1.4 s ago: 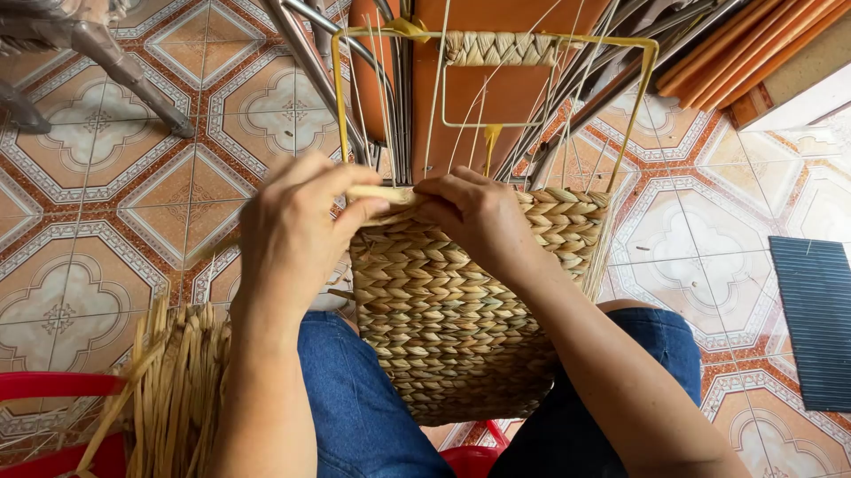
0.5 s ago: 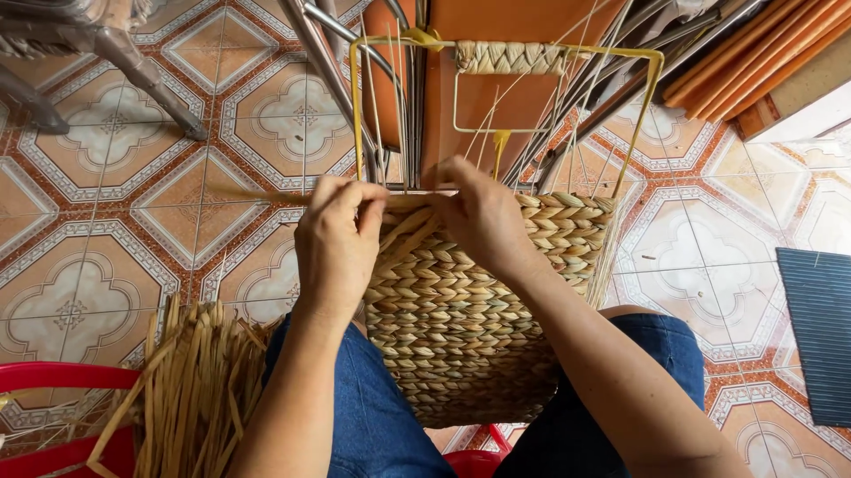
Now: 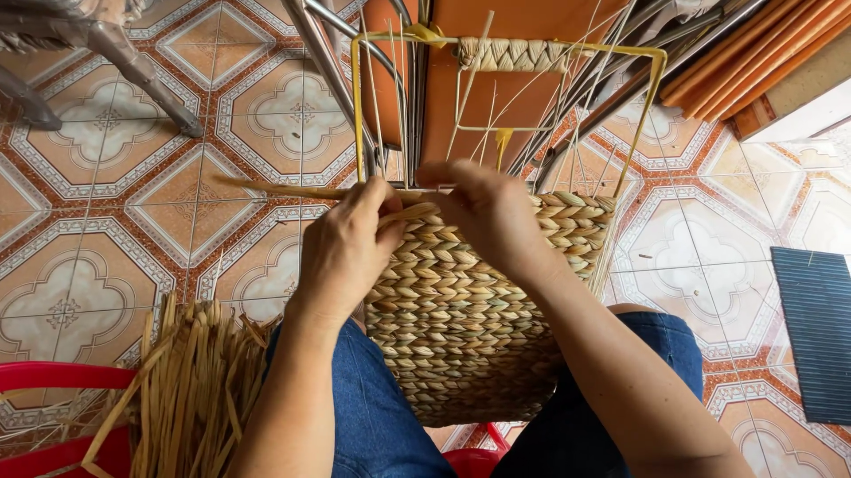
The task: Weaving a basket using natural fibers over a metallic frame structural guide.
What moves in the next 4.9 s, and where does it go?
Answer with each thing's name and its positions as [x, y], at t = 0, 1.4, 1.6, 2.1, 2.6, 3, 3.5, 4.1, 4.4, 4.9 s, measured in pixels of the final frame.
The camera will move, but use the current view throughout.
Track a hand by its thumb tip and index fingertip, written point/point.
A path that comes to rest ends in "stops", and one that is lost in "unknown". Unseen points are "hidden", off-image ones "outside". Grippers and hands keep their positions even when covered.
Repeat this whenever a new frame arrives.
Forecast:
thin dried fiber weaving strands: [406, 214] [315, 280] [318, 270] [322, 211] [254, 267] [282, 166] [401, 34] [363, 221] [370, 221] [224, 243]
short thick dried fiber strand: [286, 189] [263, 270] [257, 283] [339, 253] [330, 211] [322, 173] [310, 119] [363, 206] [355, 203] [320, 225]
left hand: [396, 223]/[381, 207] [320, 207]/[357, 147] [382, 193]/[351, 141] [277, 198]/[249, 186] [375, 217]/[376, 207] [388, 197]/[373, 189] [387, 188]/[394, 189] [360, 222]/[337, 207] [371, 233]/[349, 220] [131, 217]/[207, 199]
right hand: [431, 197]/[423, 177] [409, 183]/[418, 188] [407, 194]/[405, 189] [411, 186]/[419, 182] [391, 219]/[384, 187] [394, 191]/[402, 182] [399, 180]/[396, 178] [390, 187]/[397, 181] [408, 178]/[403, 177] [380, 190]/[382, 169]

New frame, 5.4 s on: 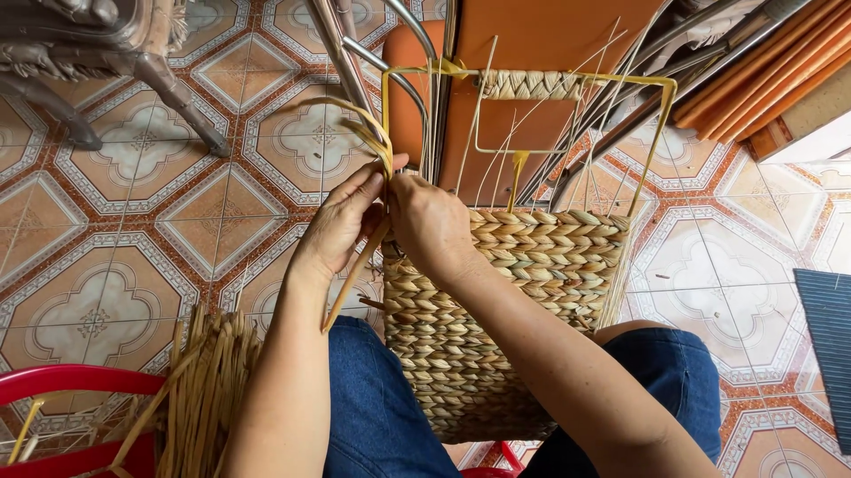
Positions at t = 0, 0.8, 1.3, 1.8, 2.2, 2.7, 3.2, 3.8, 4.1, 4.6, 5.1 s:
thin dried fiber weaving strands: [366, 126] [302, 204] [330, 208] [274, 218] [273, 235] [342, 201] [329, 210] [335, 295] [364, 310] [539, 194] [427, 294]
short thick dried fiber strand: [355, 272] [329, 253] [322, 263] [299, 239] [307, 224] [399, 155] [425, 175] [401, 273] [420, 277] [406, 265] [404, 266]
left hand: [379, 172]/[403, 163] [203, 192]/[233, 192] [398, 243]/[396, 228] [366, 221]/[373, 221] [366, 201]/[373, 193] [381, 198]/[401, 195] [366, 194]/[382, 193] [390, 201]/[401, 193] [391, 207]/[389, 183] [406, 204]/[405, 193] [390, 207]/[390, 198]
right hand: [390, 189]/[405, 198] [467, 191]/[453, 184] [372, 191]/[383, 197] [345, 188]/[361, 196] [337, 205]/[343, 201] [405, 193]/[409, 154] [416, 192]/[415, 184] [425, 261]/[418, 248] [407, 235]/[404, 224] [547, 200]/[529, 164] [418, 215]/[417, 207]

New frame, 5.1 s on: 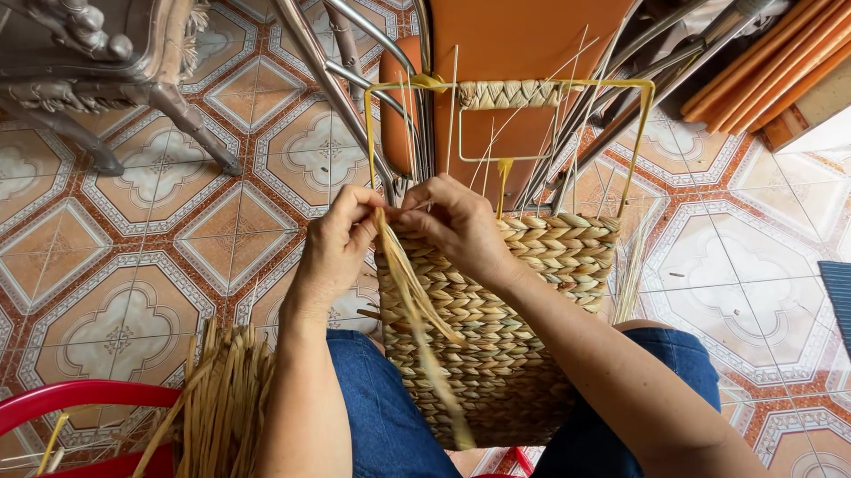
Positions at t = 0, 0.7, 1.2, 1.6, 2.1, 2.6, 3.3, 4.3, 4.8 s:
long bent dried fiber strand: [166, 418] [166, 418] [166, 418] [166, 418] [166, 418] [166, 418] [166, 418] [155, 428] [154, 450]
thin dried fiber weaving strands: [419, 299] [442, 218] [435, 221] [436, 219] [434, 230] [470, 280] [460, 271] stops
short thick dried fiber strand: [396, 272] [406, 267] [402, 258] [405, 257] [426, 195] [445, 201] stops
left hand: [379, 215]/[378, 207] [403, 208]/[406, 199] [397, 197]/[407, 195] [395, 196]/[404, 198] [405, 214]/[403, 204] [412, 206]/[410, 206] [419, 197]/[424, 196] [200, 358]/[166, 354] [206, 389]/[197, 396]
right hand: [406, 222]/[404, 214] [458, 222]/[469, 194] [452, 234]/[467, 224] [459, 234]/[461, 211] [432, 205]/[426, 168] [456, 224]/[461, 193] [478, 214]/[491, 215] [470, 239]/[475, 227] [471, 239]/[476, 226]

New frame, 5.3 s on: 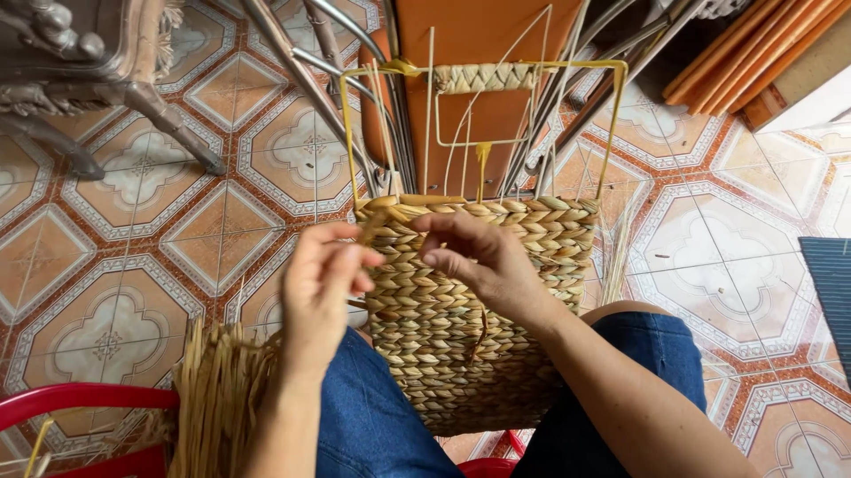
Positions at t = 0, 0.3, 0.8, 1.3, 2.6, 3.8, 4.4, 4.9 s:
long bent dried fiber strand: [364, 239] [497, 194] [661, 217] [545, 200] [570, 208] [568, 230] [581, 238] [583, 230]
thin dried fiber weaving strands: [481, 325] [481, 325] [450, 267] [446, 278] [427, 215] [447, 226] [442, 207] [455, 223]
left hand: [353, 246]/[360, 234] [426, 252]/[430, 245] [391, 195]/[383, 184] [387, 220]/[380, 216] [394, 208]/[407, 199] [418, 196]/[422, 194] [390, 175]/[387, 170] [434, 205]/[435, 199]
right hand: [429, 254]/[420, 234] [578, 141]/[562, 143] [677, 166]/[680, 154] [410, 208]/[412, 194] [446, 225]/[447, 213] [460, 202]/[451, 183] [468, 206]/[480, 202] [454, 210]/[462, 206]

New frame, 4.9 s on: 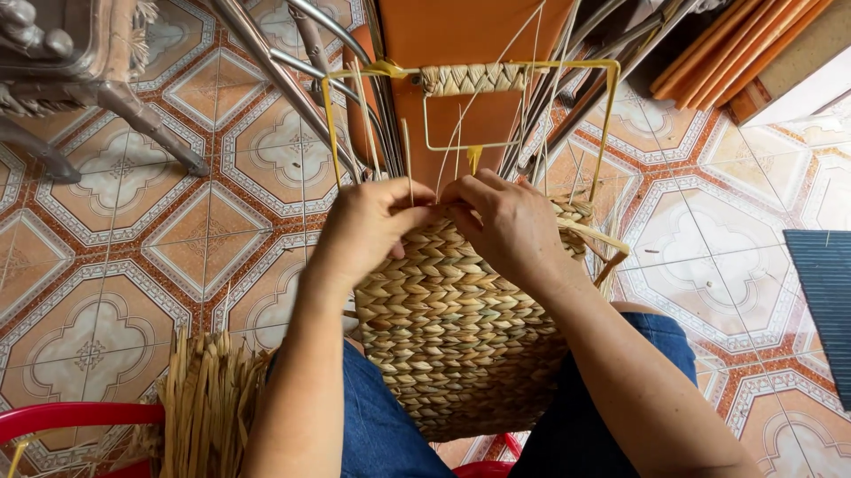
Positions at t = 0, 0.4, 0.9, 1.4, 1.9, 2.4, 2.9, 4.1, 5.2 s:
long bent dried fiber strand: [582, 230] [553, 210] [536, 204] [597, 204] [488, 204] [569, 263] hidden [573, 169] [573, 160]
thin dried fiber weaving strands: [451, 222] [462, 235] [476, 251] [477, 258] [475, 252] [439, 229] [483, 218] [490, 232] hidden
left hand: [429, 205]/[430, 199] [416, 187]/[410, 188] [412, 189]/[417, 183] [441, 201]/[447, 192] [389, 157]/[393, 152] [429, 176]/[421, 175] [455, 195]/[451, 200] [459, 185]/[460, 184] [463, 200]/[454, 199]
right hand: [449, 209]/[457, 205] [452, 202]/[450, 183] [502, 160]/[485, 171] [484, 197]/[485, 172] [502, 195]/[518, 194] [454, 236]/[466, 227] [521, 175]/[516, 165] [503, 199]/[515, 202] [501, 192]/[515, 175]

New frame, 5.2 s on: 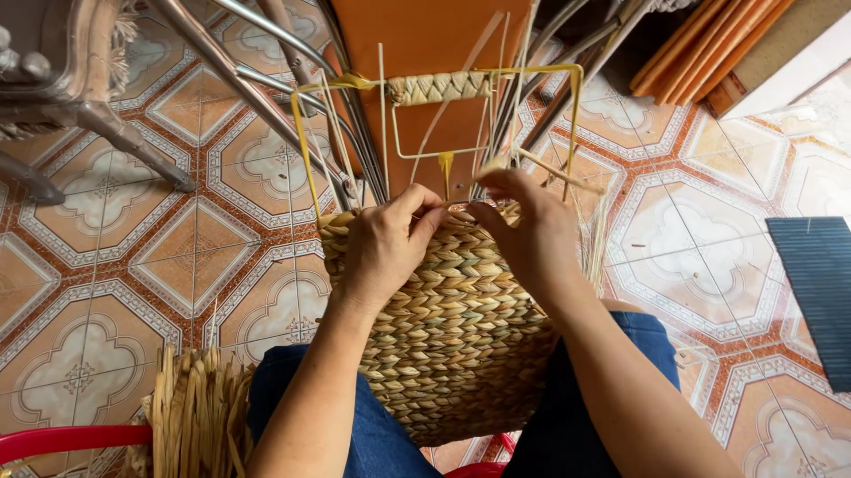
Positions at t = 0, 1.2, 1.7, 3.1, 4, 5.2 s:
long bent dried fiber strand: [545, 166] [438, 169] [436, 153] [545, 174] [485, 170] [530, 207]
thin dried fiber weaving strands: hidden [517, 250] [508, 245] hidden [501, 240] [510, 250]
left hand: [441, 208]/[432, 208] [437, 199]/[440, 196] [428, 193]/[432, 190] [461, 203]/[459, 204] [459, 197]/[455, 193] [180, 418]/[156, 419]
right hand: [476, 200]/[488, 183] [510, 168]/[504, 167] [533, 183]/[522, 192] [525, 211]/[513, 214] [512, 205]/[506, 202] [556, 186]/[550, 177]

